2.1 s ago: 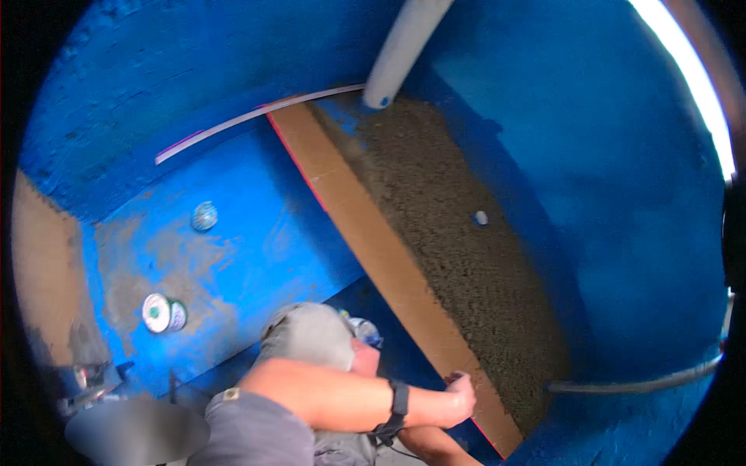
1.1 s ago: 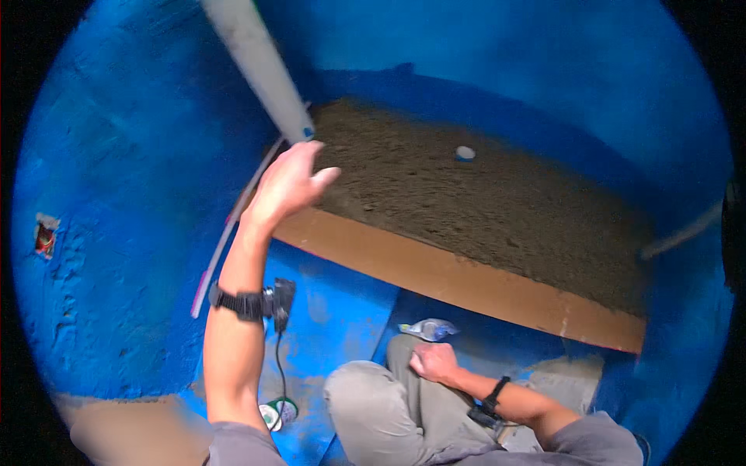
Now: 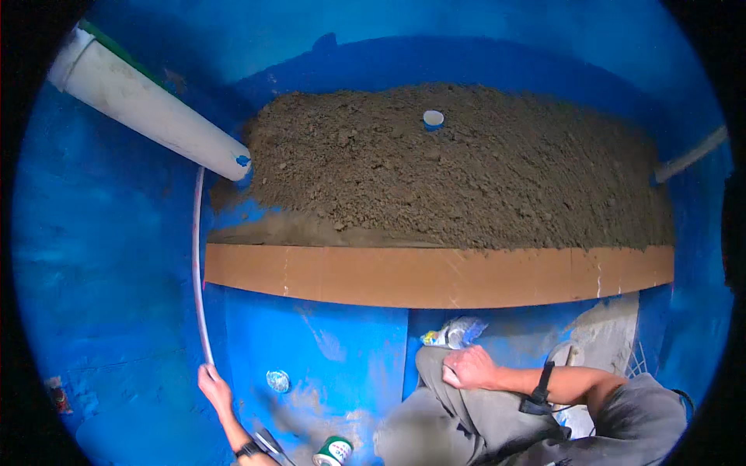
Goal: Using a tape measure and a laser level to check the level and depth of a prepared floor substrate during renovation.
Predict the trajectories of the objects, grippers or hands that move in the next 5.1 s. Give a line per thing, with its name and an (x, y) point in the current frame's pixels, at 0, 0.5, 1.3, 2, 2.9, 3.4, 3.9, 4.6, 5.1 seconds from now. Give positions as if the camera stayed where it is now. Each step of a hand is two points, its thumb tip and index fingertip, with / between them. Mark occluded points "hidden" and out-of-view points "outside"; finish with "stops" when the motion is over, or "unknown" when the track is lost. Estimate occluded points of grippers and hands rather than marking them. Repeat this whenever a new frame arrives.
white measuring tape strip: (198, 291) (300, 313) (358, 267) (369, 263) (368, 260) (359, 268) (341, 296) (332, 306) (336, 300)
left hand: (209, 365)/(212, 369) (333, 427)/(337, 427) (359, 339)/(361, 343) (364, 331)/(364, 336) (364, 328)/(364, 335) (358, 343)/(358, 346) (345, 384)/(345, 387) (343, 405)/(344, 408) (341, 404)/(344, 409)
right hand: (447, 372)/(456, 368) (442, 369)/(452, 366) (447, 364)/(451, 360) (453, 361)/(456, 358) (448, 362)/(455, 357) (445, 364)/(451, 360) (440, 361)/(445, 358) (445, 321)/(452, 331) (430, 339)/(443, 350)

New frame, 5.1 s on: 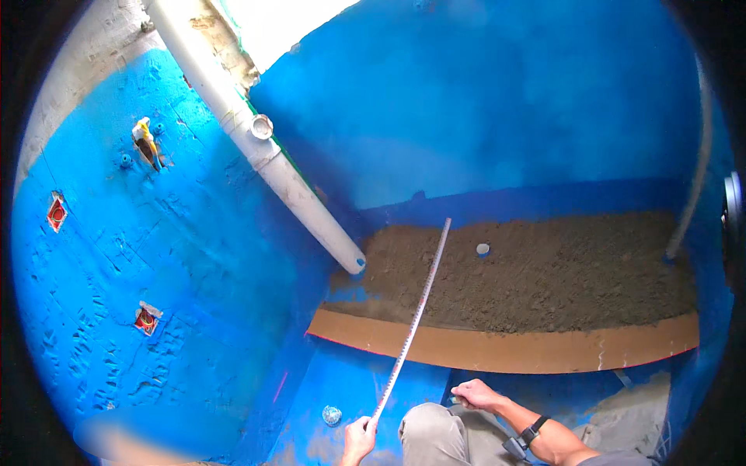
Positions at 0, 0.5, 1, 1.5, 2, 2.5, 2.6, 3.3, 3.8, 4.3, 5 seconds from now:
white measuring tape strip: (399, 363) (472, 311) (508, 317) (487, 329) (483, 328) (488, 332) (489, 327) (489, 336) (494, 338) (493, 328) (499, 327)
left hand: (375, 419)/(374, 428) (421, 393)/(424, 398) (465, 404)/(471, 400) (467, 397)/(473, 398) (457, 393)/(461, 392) (460, 394)/(464, 395) (463, 392)/(466, 394) (468, 399)/(467, 402) (465, 401)/(467, 403) (464, 399)/(466, 401) (471, 403)/(473, 406)
right hand: (452, 390)/(459, 400) (439, 401)/(443, 421) (457, 408)/(442, 422) (455, 400)/(463, 423) (453, 410)/(457, 425) (446, 418)/(456, 433) (449, 422)/(457, 435) (455, 423)/(462, 438) (455, 423)/(458, 438) (455, 414)/(459, 431) (460, 415)/(460, 431)

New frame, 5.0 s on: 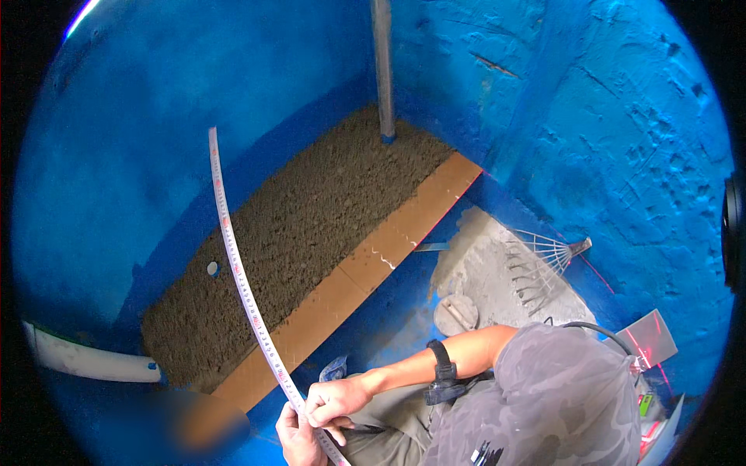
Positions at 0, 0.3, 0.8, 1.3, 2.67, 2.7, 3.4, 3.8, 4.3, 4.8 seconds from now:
white measuring tape strip: (259, 332) (265, 340) (272, 345) (274, 344) (282, 341) (281, 342) outside outside hidden hidden
left hand: (310, 404)/(318, 402) (310, 405)/(314, 403) (312, 406)/(317, 405) (313, 407)/(318, 408) (318, 398)/(323, 397) (318, 397)/(323, 396) outside outside (319, 354)/(317, 352) (311, 297)/(308, 297)
right hand: (314, 421)/(332, 429) (315, 421)/(328, 432) (317, 418)/(329, 431) (318, 417)/(328, 430) (319, 401)/(346, 411) (319, 400)/(345, 411) (407, 338)/(415, 336) (415, 338)/(415, 336) (487, 320)/(487, 319) (563, 308)/(561, 312)

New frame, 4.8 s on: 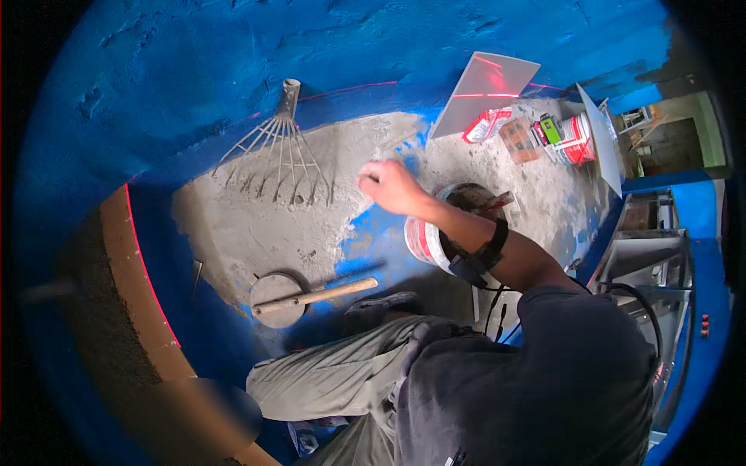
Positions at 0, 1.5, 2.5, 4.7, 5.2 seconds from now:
green and black laser level: (548, 130) (561, 123) (350, 183) (199, 434) (198, 433)
left hand: (225, 425)/(225, 421) (158, 266)/(160, 269) outside unknown
right hand: (360, 181)/(363, 182) (540, 131)/(547, 111) (415, 133)/(362, 107) (195, 418)/(200, 429) (176, 422)/(175, 438)

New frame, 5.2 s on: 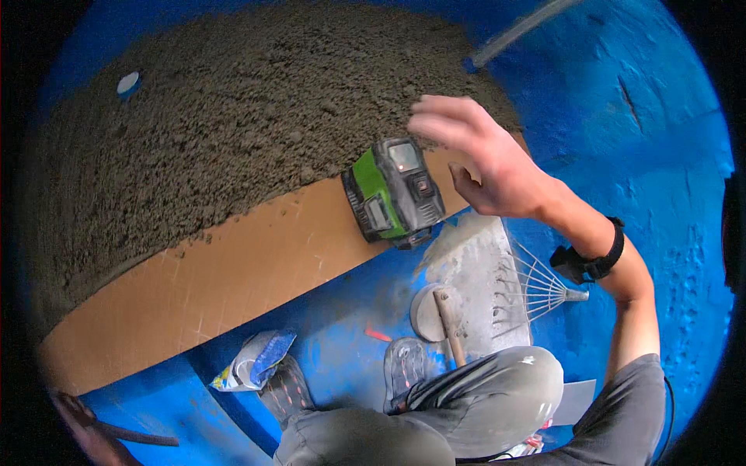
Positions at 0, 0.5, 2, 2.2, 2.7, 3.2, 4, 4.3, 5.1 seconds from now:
green and black laser level: (393, 192) (393, 189) (396, 194) (384, 191) (412, 182) (406, 189) (391, 186) (397, 187) (390, 190)
right hand: (446, 168)/(414, 136) (414, 149)/(389, 131) (376, 169)/(407, 154) (362, 177)/(388, 146) (417, 113)/(411, 104) (458, 140)/(446, 130) (420, 226)/(414, 181) (416, 228)/(408, 182) (417, 231)/(410, 189)

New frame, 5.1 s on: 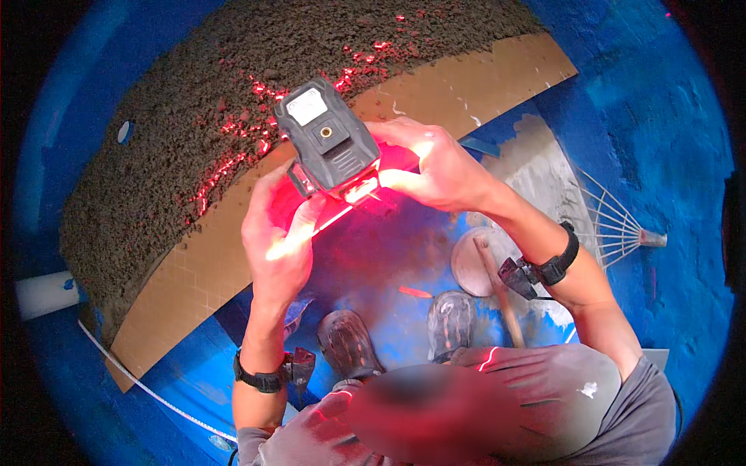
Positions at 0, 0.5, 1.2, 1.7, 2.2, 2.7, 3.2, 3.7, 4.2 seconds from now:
green and black laser level: (326, 142) (335, 144) (315, 152) (315, 152) (317, 151) (316, 153) (312, 154) (336, 147) (336, 147)
right hand: (381, 181)/(359, 131) (394, 174)/(377, 132) (386, 267)/(391, 264) (386, 267)/(395, 263) (388, 267)/(395, 263) (388, 268)/(393, 264) (389, 265)/(401, 266) (409, 212)/(409, 181) (352, 218)/(382, 176)

